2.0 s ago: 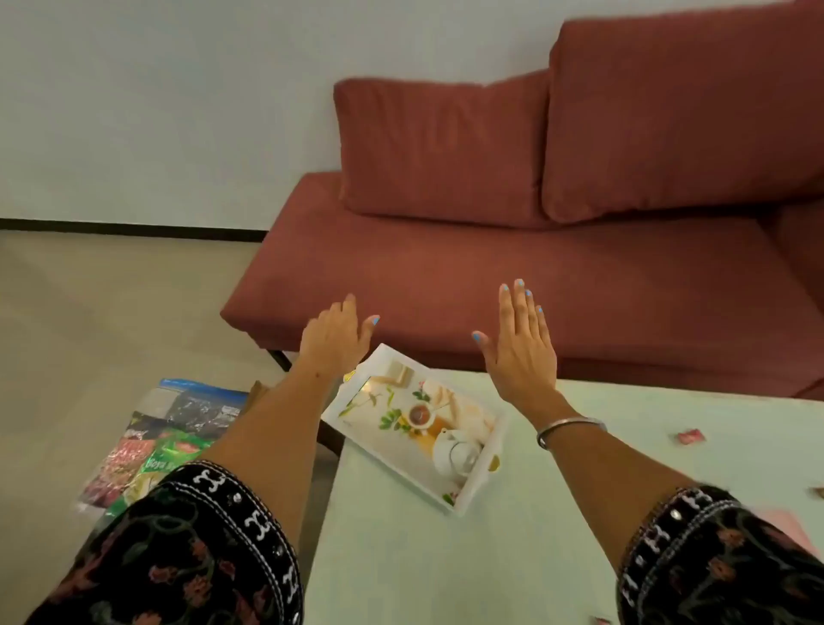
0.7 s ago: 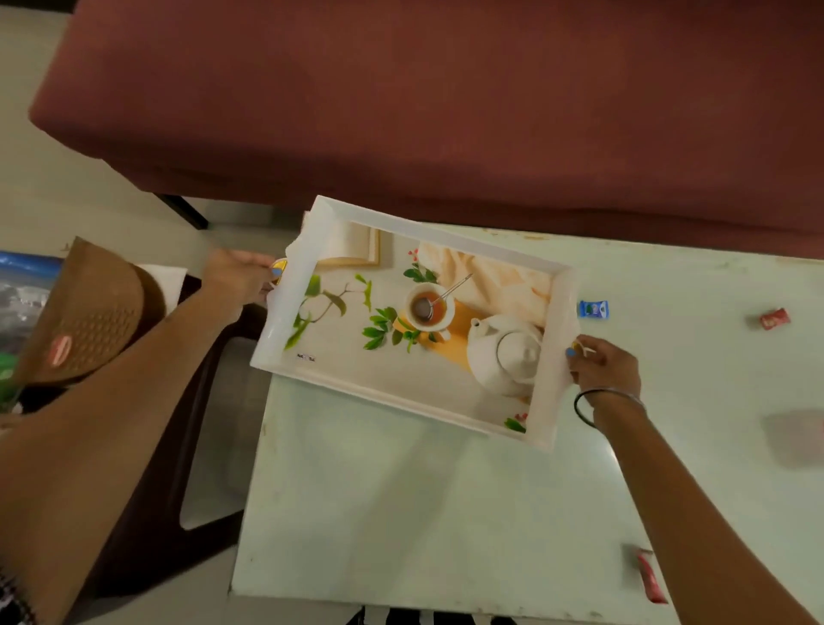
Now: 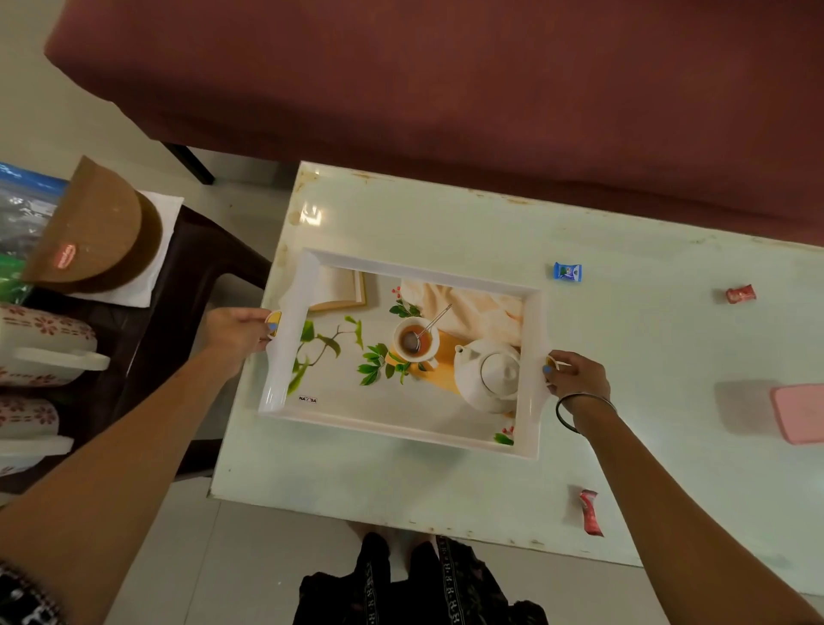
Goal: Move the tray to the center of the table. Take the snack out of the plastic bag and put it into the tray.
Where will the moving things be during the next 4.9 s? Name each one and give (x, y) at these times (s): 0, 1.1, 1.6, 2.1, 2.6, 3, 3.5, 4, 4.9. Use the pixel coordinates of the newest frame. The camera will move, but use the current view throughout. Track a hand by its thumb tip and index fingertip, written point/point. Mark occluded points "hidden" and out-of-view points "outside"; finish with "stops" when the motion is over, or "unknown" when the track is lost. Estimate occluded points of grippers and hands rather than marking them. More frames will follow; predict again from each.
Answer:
clear zip bag with blue seal: (23, 225) (23, 225) (23, 225) outside outside (248, 139) (397, 214) (406, 274) (373, 301)
green soya sticks packet: (10, 278) (10, 278) (10, 278) outside outside (260, 300) (397, 350) (392, 424) (390, 439)
left hand: (281, 322)/(272, 317) outside outside outside outside outside (370, 74)/(390, 116) (399, 226)/(394, 253) (311, 220)/(327, 269)
right hand: (541, 370)/(546, 358) (127, 204)/(158, 195) outside outside outside outside (459, 44)/(404, 111) (358, 154)/(382, 237) (352, 253)/(348, 290)

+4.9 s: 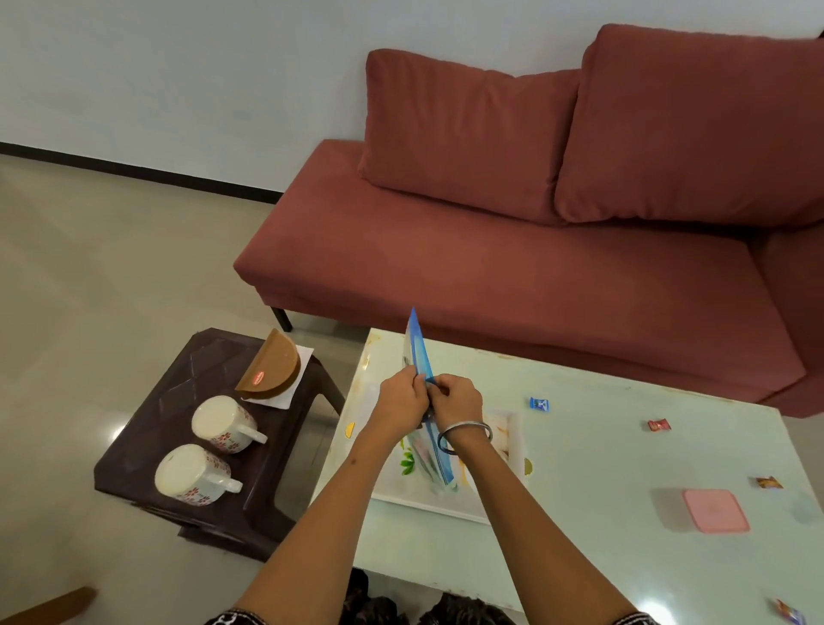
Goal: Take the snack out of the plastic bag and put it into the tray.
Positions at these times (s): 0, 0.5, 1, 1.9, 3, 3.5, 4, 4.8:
clear zip bag with blue seal: (425, 406) (422, 419) (446, 416) (461, 461) (461, 420) (478, 441) (483, 449) (458, 460)
green soya sticks packet: (435, 466) (413, 474) (428, 444) (410, 499) (432, 436) (453, 456) (450, 463) (490, 405)
black and orange chips packet: hidden (420, 397) (430, 395) (433, 436) (536, 427) (538, 481) (547, 491) (547, 491)
left hand: (419, 371)/(420, 387) (405, 382)/(395, 386) (385, 399)/(391, 385) (419, 435)/(420, 396) (415, 417)/(415, 395) (425, 432)/(425, 399) (439, 440)/(434, 403) (415, 454)/(419, 440)
right hand: (429, 381)/(425, 395) (449, 394)/(454, 394) (529, 395)/(524, 385) (435, 445)/(456, 443) (554, 422)/(549, 422) (564, 482)/(568, 488) (457, 456)/(475, 462) (510, 381)/(522, 365)

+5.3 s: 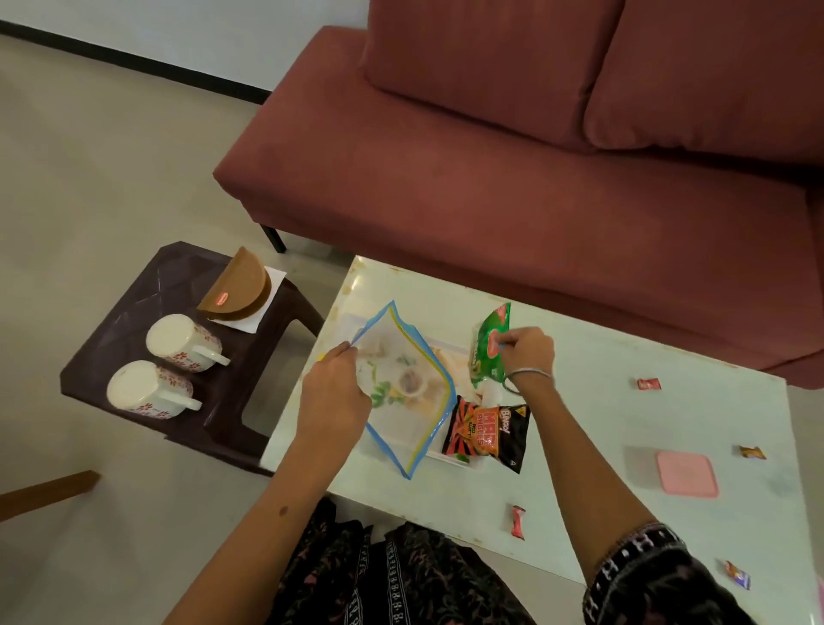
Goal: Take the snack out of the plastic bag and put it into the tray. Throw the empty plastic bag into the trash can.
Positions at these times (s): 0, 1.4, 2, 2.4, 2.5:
clear zip bag with blue seal: (402, 389) (418, 401) (417, 455) (398, 486) (400, 502)
green soya sticks packet: (491, 348) (494, 380) stops
left hand: (351, 386)/(356, 353) (364, 387)/(374, 349) (398, 399)/(376, 423) (395, 450)/(378, 456) (381, 459)/(361, 457)
right hand: (499, 336)/(496, 339) (517, 396)/(527, 396) (469, 369)/(417, 380) (407, 434)/(392, 409) (409, 454)/(390, 436)

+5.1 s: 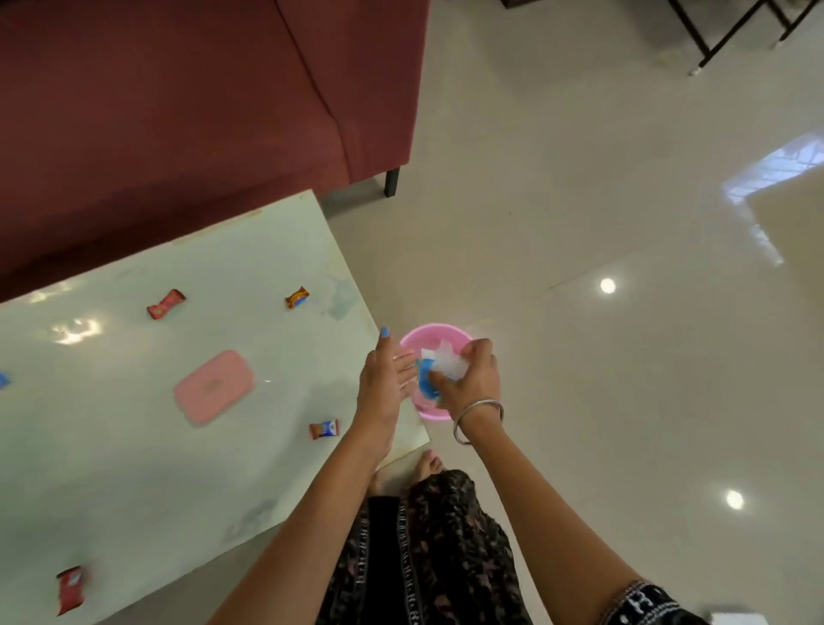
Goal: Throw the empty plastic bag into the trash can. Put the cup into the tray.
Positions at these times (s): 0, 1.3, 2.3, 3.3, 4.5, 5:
left hand: (390, 330)/(412, 345) (364, 311)/(379, 316) outside unknown
right hand: (431, 372)/(456, 357) (438, 306)/(431, 317) outside unknown

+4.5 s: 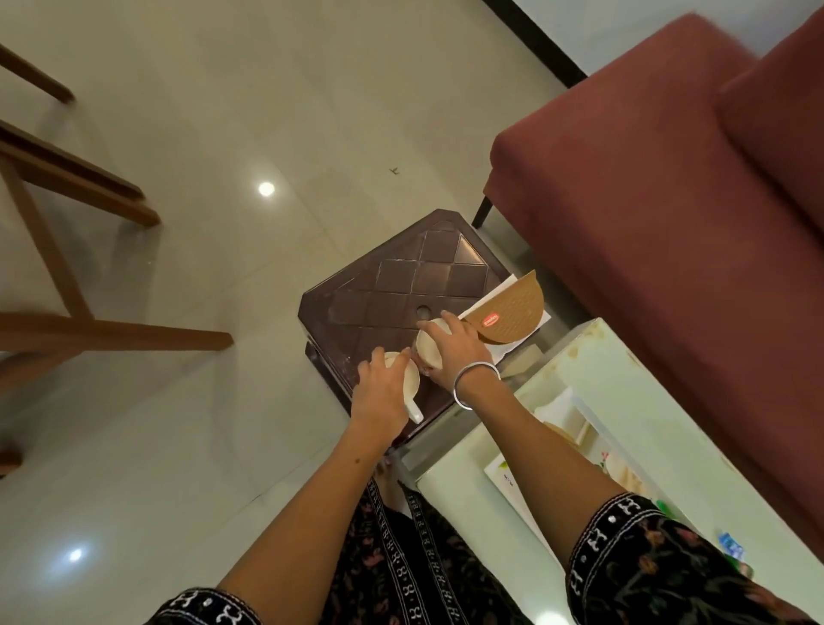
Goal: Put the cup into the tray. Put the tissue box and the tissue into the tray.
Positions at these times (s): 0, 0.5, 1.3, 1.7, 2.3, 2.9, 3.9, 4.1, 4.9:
white floral mug: (399, 378) (409, 397) (602, 550) (620, 556) (608, 554) (601, 548) stops
white floral mug: (435, 343) (449, 364) (639, 509) (631, 511) (619, 512) (636, 514) stops
left hand: (401, 413)/(405, 347) (419, 432)/(417, 370) (625, 605)/(612, 527) (625, 588)/(622, 530) (613, 577)/(613, 521) (602, 574)/(580, 514) (492, 356)/(486, 329) (478, 340)/(480, 313) (494, 325)/(488, 287)
right hand: (426, 366)/(422, 324) (449, 397)/(446, 341) (655, 555)/(641, 490) (651, 553)/(636, 494) (635, 548)/(622, 496) (659, 557)/(662, 494) (510, 348)/(527, 339) (510, 326)/(520, 337) (528, 303)/(544, 299)

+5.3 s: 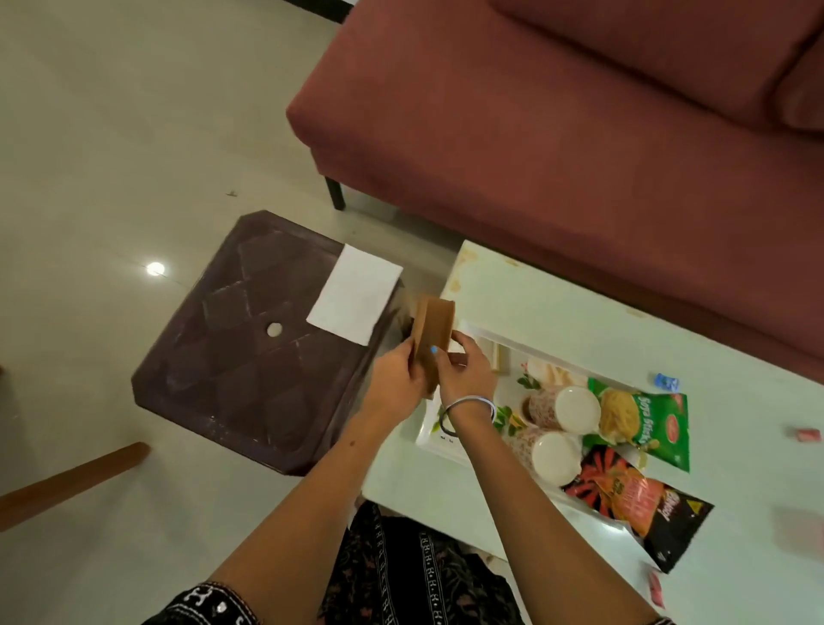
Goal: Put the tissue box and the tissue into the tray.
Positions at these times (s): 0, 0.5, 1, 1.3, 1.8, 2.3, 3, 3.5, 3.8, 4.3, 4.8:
brown semicircular tissue holder: (433, 338) (477, 399) (475, 393) stops
white paper tissue: (355, 294) (355, 294) (355, 294) (355, 294) (355, 290) (374, 309) (495, 383) (486, 394) (482, 399) stops
left hand: (426, 360)/(427, 343) (461, 418)/(466, 395) (469, 420)/(461, 392) (364, 347)/(360, 338) (335, 308)/(312, 295) (353, 333)/(350, 324) (466, 420)/(473, 411) (465, 431)/(467, 414) (457, 435)/(458, 424) (455, 434)/(454, 403) (441, 421)/(434, 413)
right hand: (437, 351)/(450, 336) (478, 417)/(492, 396) (488, 415)/(505, 392) (426, 347)/(434, 339) (358, 312)/(383, 318) (368, 337)/(384, 335) (487, 433)/(488, 416) (473, 438)/(477, 435) (478, 448)/(479, 439) (496, 444)/(508, 424) (731, 503)/(721, 495)

